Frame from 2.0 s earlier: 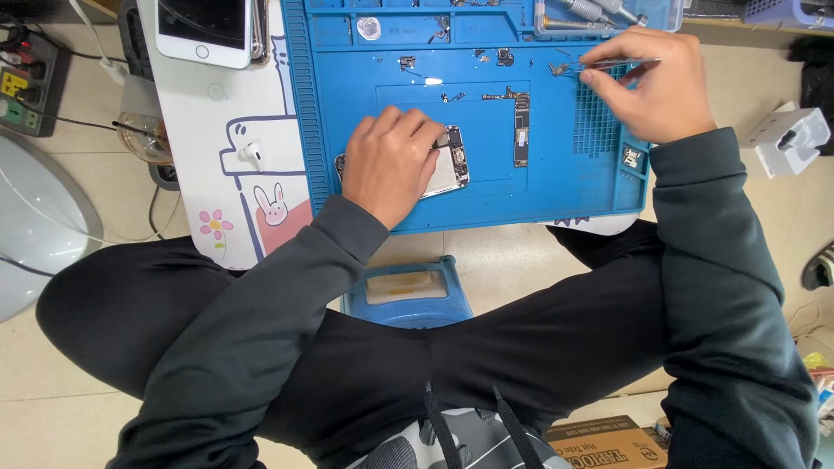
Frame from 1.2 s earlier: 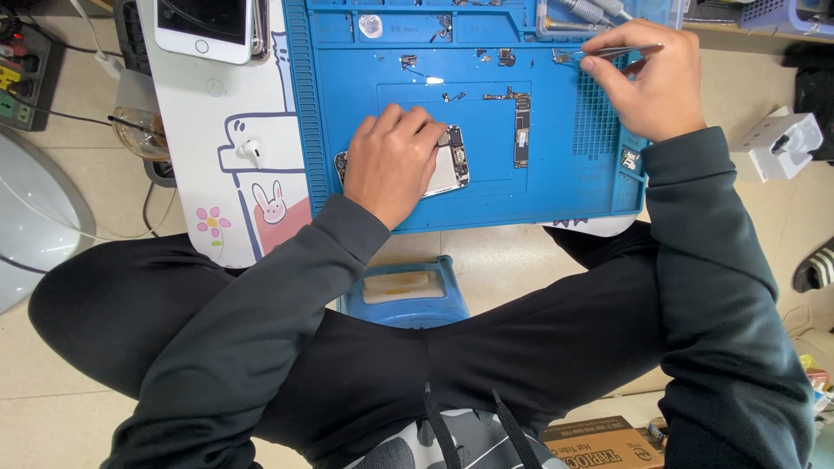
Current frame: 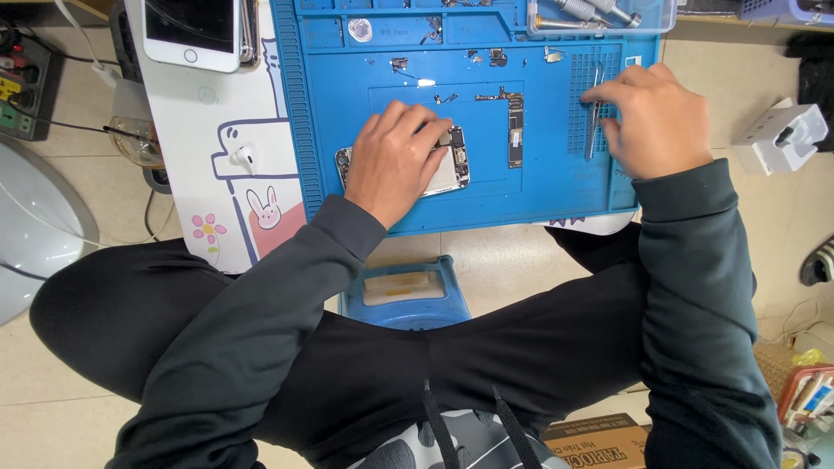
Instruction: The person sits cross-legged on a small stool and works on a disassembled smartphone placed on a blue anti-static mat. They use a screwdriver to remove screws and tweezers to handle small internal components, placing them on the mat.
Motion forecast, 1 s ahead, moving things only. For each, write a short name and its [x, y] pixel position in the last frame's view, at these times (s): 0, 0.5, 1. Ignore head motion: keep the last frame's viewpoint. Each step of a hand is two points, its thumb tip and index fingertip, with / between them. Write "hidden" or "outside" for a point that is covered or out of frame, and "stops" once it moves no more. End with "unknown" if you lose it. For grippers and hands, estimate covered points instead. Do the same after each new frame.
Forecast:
silver precision screwdriver: [607, 7] outside outside
left hand: [443, 145]/[446, 124] [440, 142]/[445, 135] [428, 139]/[439, 142]
right hand: [611, 112]/[588, 98] [606, 2]/outside outside

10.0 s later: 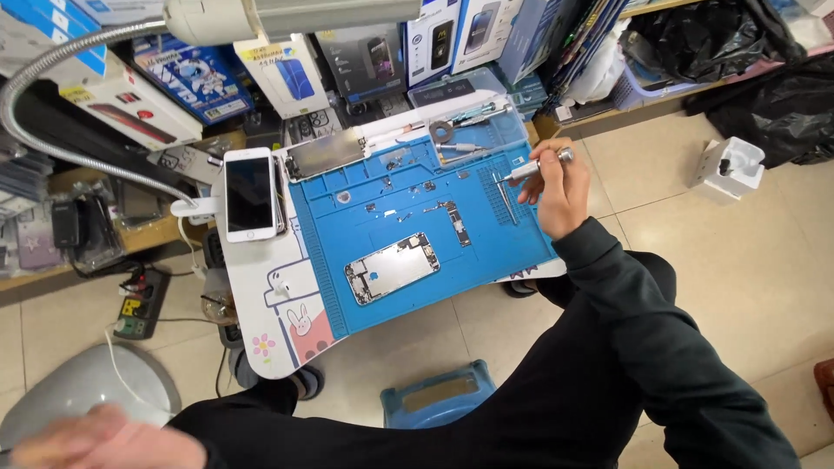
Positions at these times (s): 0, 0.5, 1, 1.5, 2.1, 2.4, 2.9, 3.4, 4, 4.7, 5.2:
silver precision screwdriver: [532, 167] [447, 200] [434, 212] [427, 215] [425, 216] [425, 216] [423, 215] [422, 216] [417, 221] [415, 222] [410, 222]
left hand: [118, 453]/[147, 429] [417, 277]/[406, 255] [420, 279]/[415, 245] stops
right hand: [548, 153]/[530, 161] [444, 192]/[446, 197] [432, 206]/[432, 210] [424, 212]/[425, 214] [422, 212]/[423, 214] [422, 212]/[423, 216] [419, 212]/[420, 214] [418, 214]/[420, 215] [413, 217]/[409, 209] [426, 227]/[408, 224] [412, 223]/[403, 219]

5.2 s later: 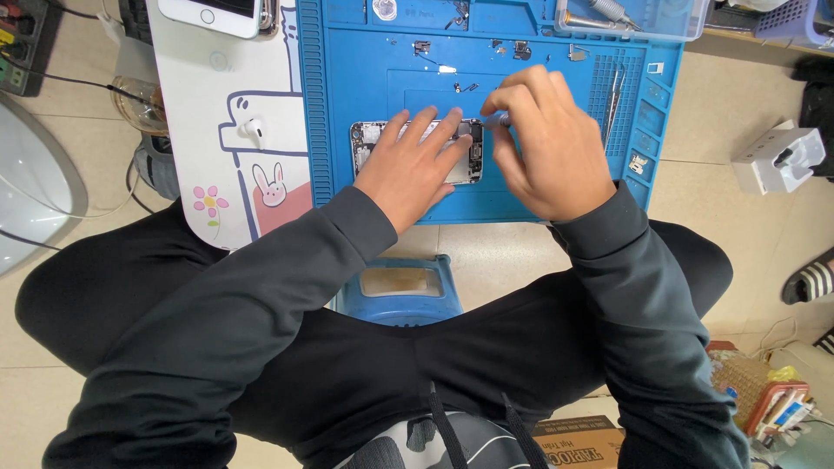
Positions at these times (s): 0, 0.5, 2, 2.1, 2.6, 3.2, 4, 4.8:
silver precision screwdriver: [499, 120] [501, 122] [507, 120] [510, 119] [512, 120] [549, 107] outside outside
right hand: [500, 123]/[490, 109] [514, 109]/[506, 109] [496, 136]/[495, 101] [499, 131]/[498, 97] [504, 132]/[498, 102] [523, 104]/[549, 84] outside [614, 101]/[627, 73]

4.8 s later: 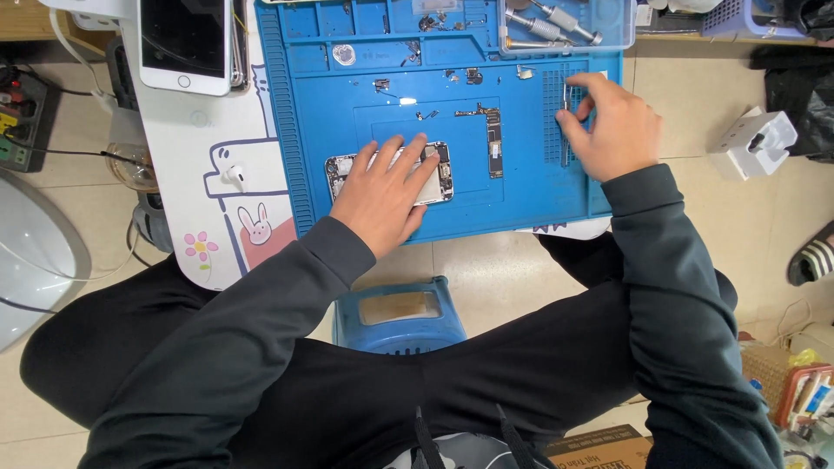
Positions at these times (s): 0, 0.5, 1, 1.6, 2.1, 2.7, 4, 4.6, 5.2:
curved metal tweezers: [567, 117] [578, 127] [504, 119] [452, 142] [445, 144] [451, 144] [458, 144] stops
left hand: [423, 205]/[433, 156] [426, 209]/[433, 156] [420, 209]/[420, 155] [419, 207]/[405, 168] [419, 204]/[409, 169] [405, 150]/[404, 148] [402, 149]/[403, 156] [403, 152]/[405, 156] [409, 155]/[403, 154]
right hand: [564, 111]/[570, 85] [602, 118]/[586, 98] [499, 113]/[485, 114] [439, 155]/[451, 158] [435, 158]/[449, 170] [442, 164]/[451, 170] [443, 160]/[451, 162] stops

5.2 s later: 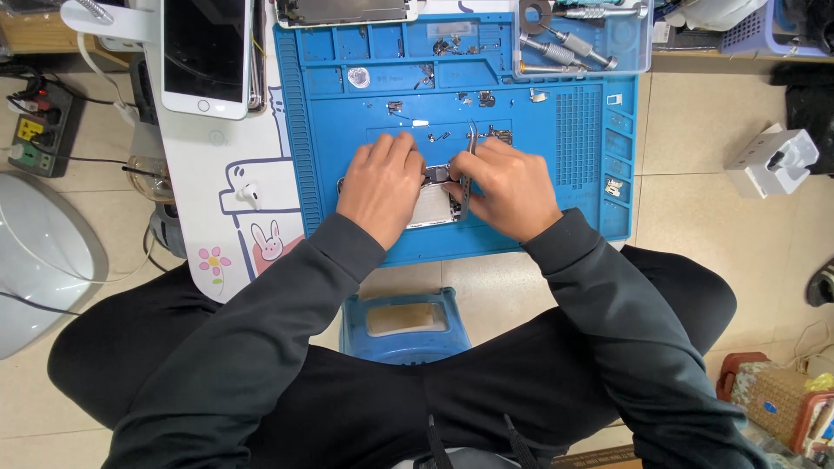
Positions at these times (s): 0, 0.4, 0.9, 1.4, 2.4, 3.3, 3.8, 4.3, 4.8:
curved metal tweezers: [468, 173] [480, 162] [483, 171] [476, 177] [469, 172] [462, 172] [457, 175] [456, 179] [531, 162]
left hand: [417, 173]/[411, 172] [415, 172]/[406, 171] [409, 180]/[409, 176] [416, 190]/[413, 176] [418, 193]/[417, 178] [427, 182]/[420, 178] [424, 178]/[418, 181] [430, 175]/[423, 158] [421, 170]/[424, 152]
right hand: [450, 183]/[458, 179] [464, 171]/[464, 171] [470, 166]/[462, 173] [465, 175]/[454, 172] [453, 180]/[452, 169] [448, 184]/[446, 175] [443, 186]/[440, 177] [442, 197]/[440, 188] [473, 173]/[512, 182]

